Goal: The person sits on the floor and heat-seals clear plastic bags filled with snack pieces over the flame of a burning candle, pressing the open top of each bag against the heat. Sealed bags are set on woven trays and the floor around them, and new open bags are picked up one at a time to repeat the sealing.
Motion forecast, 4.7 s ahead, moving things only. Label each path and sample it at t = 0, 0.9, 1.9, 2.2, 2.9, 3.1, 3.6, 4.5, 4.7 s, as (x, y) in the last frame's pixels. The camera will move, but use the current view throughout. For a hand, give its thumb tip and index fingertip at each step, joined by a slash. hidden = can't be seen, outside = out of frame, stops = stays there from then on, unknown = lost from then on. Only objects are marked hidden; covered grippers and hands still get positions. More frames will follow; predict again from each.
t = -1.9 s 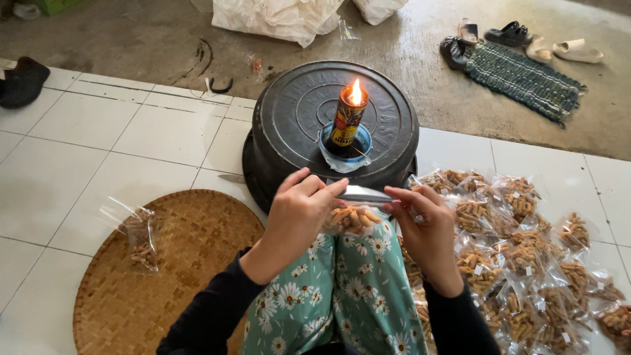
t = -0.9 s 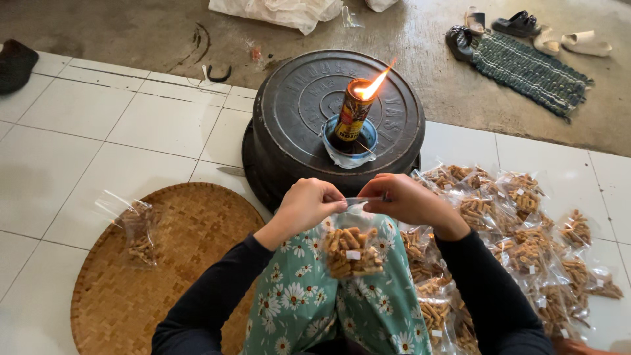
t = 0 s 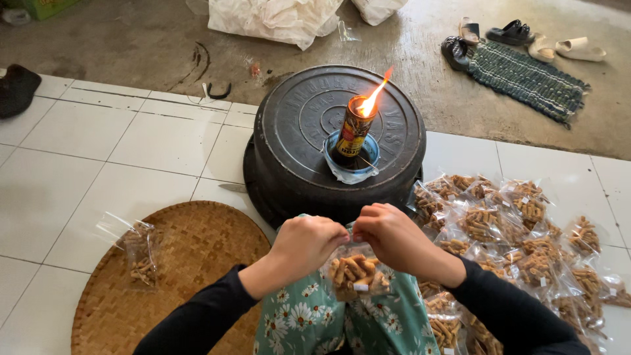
clear plastic bag of snack sticks: (356, 270) (356, 290) (366, 219) (359, 187) (358, 174) stops
left hand: (346, 240)/(340, 238) (338, 265)/(330, 267) (362, 186)/(362, 179) (357, 150)/(355, 145) (338, 142)/(342, 150) (339, 140)/(342, 147) (330, 149)/(332, 155) stops
right hand: (362, 239)/(361, 238) (366, 258)/(371, 257) (384, 184)/(373, 183) (377, 146)/(368, 146) (370, 138)/(364, 140) (371, 136)/(367, 138) (372, 139)/(367, 140) (368, 134)/(366, 134) (372, 132)/(369, 133)

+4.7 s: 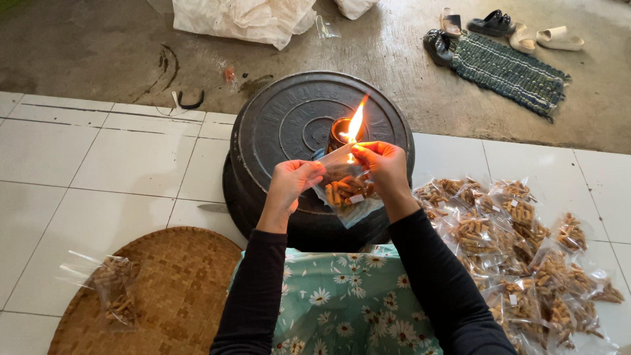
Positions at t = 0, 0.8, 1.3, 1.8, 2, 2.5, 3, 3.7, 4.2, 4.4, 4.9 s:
clear plastic bag of snack sticks: (348, 187) (353, 181) (359, 176) (362, 173) (364, 172) (371, 169) (379, 167) (388, 167) (388, 166) (385, 166) (369, 167)
left hand: (315, 162)/(318, 167) (316, 161)/(319, 164) (321, 159)/(324, 161) (326, 154)/(327, 155) (329, 153)/(330, 153) (336, 150)/(338, 149) (343, 147)/(344, 149) (354, 151)/(355, 152) (349, 152)/(352, 151) (342, 154)/(346, 153) (331, 157)/(333, 156)
right hand: (358, 147)/(355, 147) (366, 141)/(364, 141) (371, 138)/(371, 137) (378, 135)/(377, 135) (380, 135)/(381, 136) (392, 131)/(391, 133) (401, 130)/(400, 132) (414, 127)/(413, 128) (412, 124)/(409, 125) (405, 125)/(404, 126) (389, 125)/(388, 126)

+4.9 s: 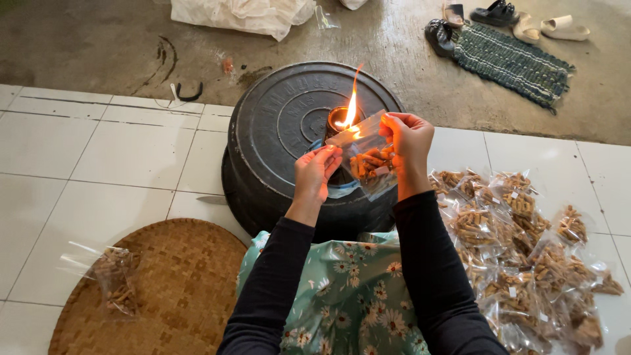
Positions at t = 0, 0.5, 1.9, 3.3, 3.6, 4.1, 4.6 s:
clear plastic bag of snack sticks: (368, 158) (356, 161) (351, 165) (384, 156) (386, 156) (364, 157) (349, 162)
left hand: (329, 148)/(332, 147) (317, 153)/(320, 153) (314, 151)/(317, 151) (349, 135)/(352, 135) (352, 136)/(355, 137) (329, 141)/(331, 141) (311, 148)/(314, 148)
right hand: (388, 115)/(387, 117) (375, 120)/(371, 119) (370, 123)/(370, 122) (412, 118)/(411, 118) (414, 118)/(415, 118) (389, 116)/(388, 118) (370, 121)/(369, 122)

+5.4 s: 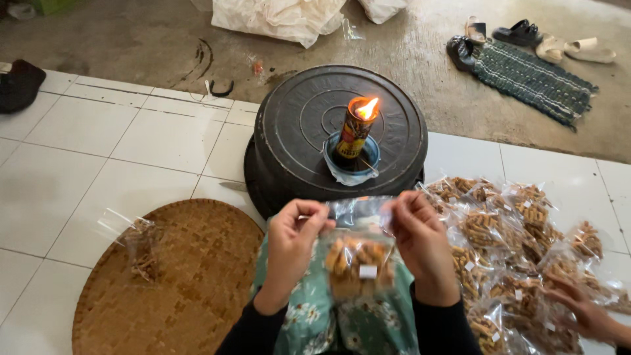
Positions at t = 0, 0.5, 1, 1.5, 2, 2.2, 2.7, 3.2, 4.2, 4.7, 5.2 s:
clear plastic bag of snack sticks: (360, 252) (353, 278) (358, 291) (366, 289) hidden hidden hidden hidden hidden hidden hidden
clear plastic bag of snack sticks: (143, 261) (143, 261) (143, 261) (143, 261) (143, 261) (143, 261) (137, 255) (151, 250) (362, 234) (381, 229) (371, 219)
left hand: (318, 213)/(321, 214) (341, 246)/(338, 231) (344, 256)/(346, 250) (337, 260)/(345, 243) (212, 227)/(205, 218) (175, 230)/(167, 212) (146, 258)/(155, 211) (164, 240)/(155, 234) (347, 203)/(352, 192) (374, 213)/(363, 185) (350, 195)/(336, 182)
right hand: (401, 204)/(398, 200) (372, 238)/(367, 228) (362, 254)/(356, 248) (399, 251)/(387, 244) (484, 212)/(480, 211) (494, 220)/(492, 221) (495, 235)/(498, 238) (500, 226)/(505, 228) (384, 198)/(376, 200) (411, 193)/(405, 197) (414, 185)/(409, 190)

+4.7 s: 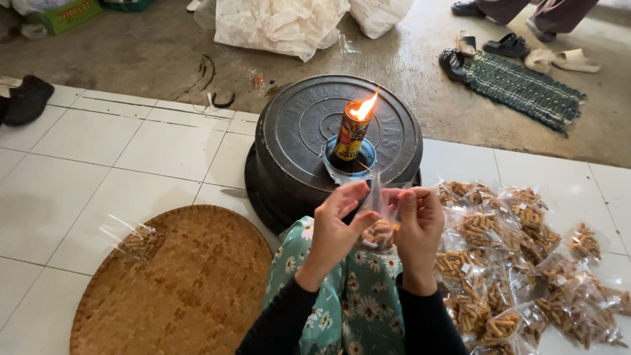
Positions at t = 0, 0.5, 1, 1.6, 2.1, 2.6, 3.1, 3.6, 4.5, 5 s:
clear plastic bag of snack sticks: (379, 225) (368, 214) (365, 209) (365, 215) (362, 246) (364, 240) (366, 241) (363, 247) (348, 177) (354, 173)
left hand: (372, 211)/(361, 185) (349, 194)/(335, 182) (346, 197)/(355, 177) (352, 199)/(358, 178) (347, 215)/(361, 198) (363, 204)/(359, 199) (345, 215)/(343, 212) (359, 226)/(354, 222) (344, 152)/(344, 151) (342, 148)/(344, 152)
right hand: (407, 192)/(402, 196) (410, 184)/(405, 188) (401, 197)/(400, 175) (401, 201)/(398, 194) (386, 217)/(385, 215) (369, 205)/(369, 199) (372, 207)/(378, 207) (364, 219)/(372, 218) (370, 150)/(363, 149) (370, 146)/(365, 146)

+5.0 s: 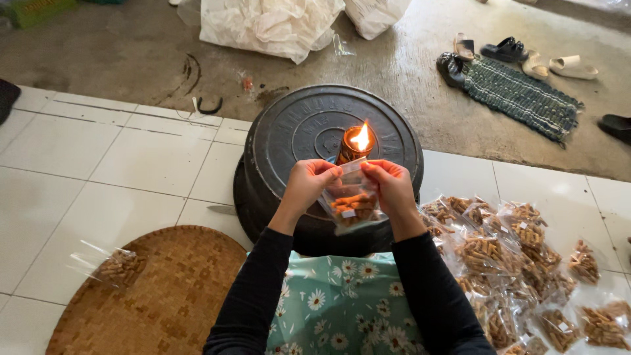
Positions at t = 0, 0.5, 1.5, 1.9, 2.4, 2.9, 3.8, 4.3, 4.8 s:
clear plastic bag of snack sticks: (352, 199) (351, 194) (354, 190) (355, 189) (360, 185) (363, 185) (370, 182) (377, 182) (385, 181)
left hand: (338, 169)/(340, 172) (321, 168)/(326, 173) (326, 163)/(329, 167) (326, 163)/(330, 167) (330, 163)/(336, 166) (334, 161)/(340, 162) (337, 158)/(341, 160) (342, 157)/(347, 157) (350, 157)/(353, 159)
right hand: (368, 166)/(363, 165) (366, 160)/(361, 161) (370, 155)/(368, 157) (370, 155)/(367, 155) (378, 153)/(375, 154) (382, 152)/(380, 152) (390, 148)/(389, 149) (397, 148)/(397, 149) (406, 148)/(406, 149)

